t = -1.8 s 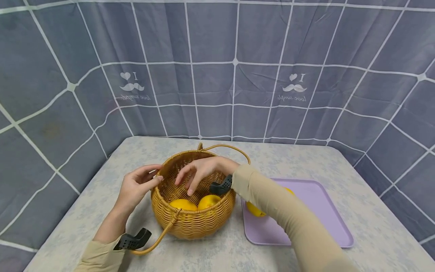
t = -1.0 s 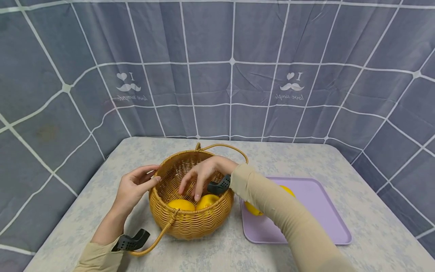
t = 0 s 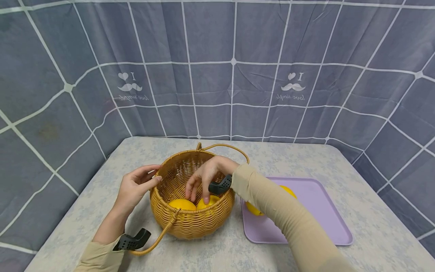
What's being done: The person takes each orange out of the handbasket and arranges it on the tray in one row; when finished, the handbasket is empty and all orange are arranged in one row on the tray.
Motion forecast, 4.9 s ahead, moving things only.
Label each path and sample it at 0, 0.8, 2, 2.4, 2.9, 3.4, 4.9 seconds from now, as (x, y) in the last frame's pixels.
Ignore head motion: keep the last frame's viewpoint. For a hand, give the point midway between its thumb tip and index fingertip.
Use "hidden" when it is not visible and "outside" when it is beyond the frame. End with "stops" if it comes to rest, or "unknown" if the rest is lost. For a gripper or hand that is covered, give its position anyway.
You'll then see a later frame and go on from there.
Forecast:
yellow orange: (208, 203) (204, 205) (201, 205) (200, 205) (200, 204) (198, 202) (197, 200)

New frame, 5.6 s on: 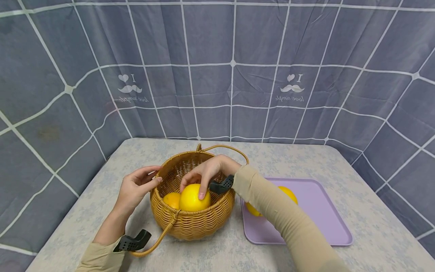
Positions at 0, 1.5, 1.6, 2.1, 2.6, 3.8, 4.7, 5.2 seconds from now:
yellow orange: (195, 198) (192, 185) (193, 183) (202, 171) (222, 164) (292, 168) (315, 190) (314, 197)
right hand: (188, 196) (187, 182) (187, 180) (196, 166) (215, 157) (286, 159) (312, 181) (311, 188)

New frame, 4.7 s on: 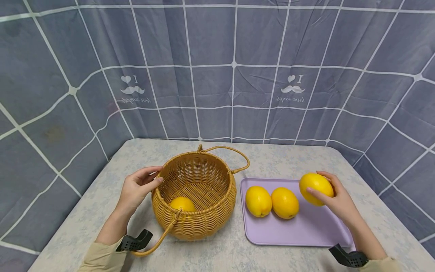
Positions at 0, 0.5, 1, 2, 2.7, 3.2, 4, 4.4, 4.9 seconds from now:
yellow orange: (316, 189) (316, 196) (312, 202) (312, 204) (308, 203) (308, 201) stops
right hand: (314, 180) (313, 187) (308, 192) (306, 195) (303, 191) (307, 189) (303, 162) (279, 136) (229, 133)

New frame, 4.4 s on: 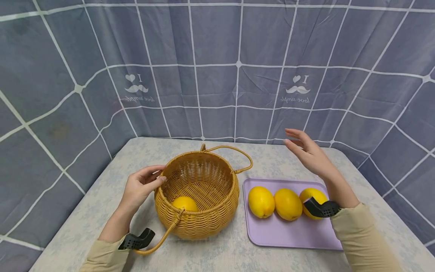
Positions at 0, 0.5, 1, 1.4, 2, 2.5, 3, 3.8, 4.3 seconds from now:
right hand: (283, 136) (233, 133) (193, 140) (175, 152) (174, 178) (176, 194) (178, 202) stops

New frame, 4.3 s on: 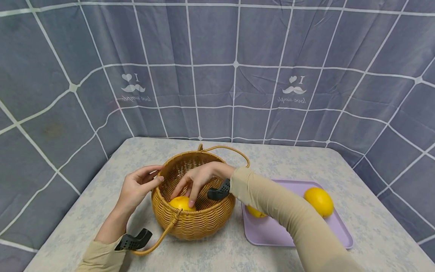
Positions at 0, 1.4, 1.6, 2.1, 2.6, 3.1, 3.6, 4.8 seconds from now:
yellow orange: (181, 204) (184, 205) (185, 206) (190, 208) (192, 208) (191, 207) (189, 206) (205, 174)
right hand: (177, 203) (181, 206) (182, 207) (185, 208) (189, 210) (186, 210) (184, 207) (206, 167)

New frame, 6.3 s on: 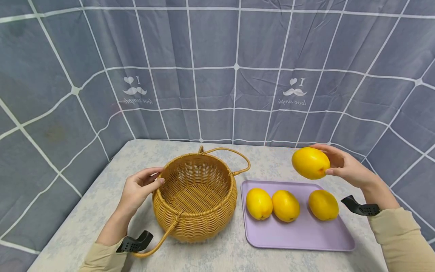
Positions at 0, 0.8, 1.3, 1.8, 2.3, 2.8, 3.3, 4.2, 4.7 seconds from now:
yellow orange: (311, 163) (352, 173) (350, 186) (349, 194) (344, 198) (337, 201) (331, 202) (332, 209) (331, 208)
right hand: (314, 159) (356, 170) (354, 183) (351, 191) (346, 194) (340, 197) (333, 199) (333, 204) (333, 203)

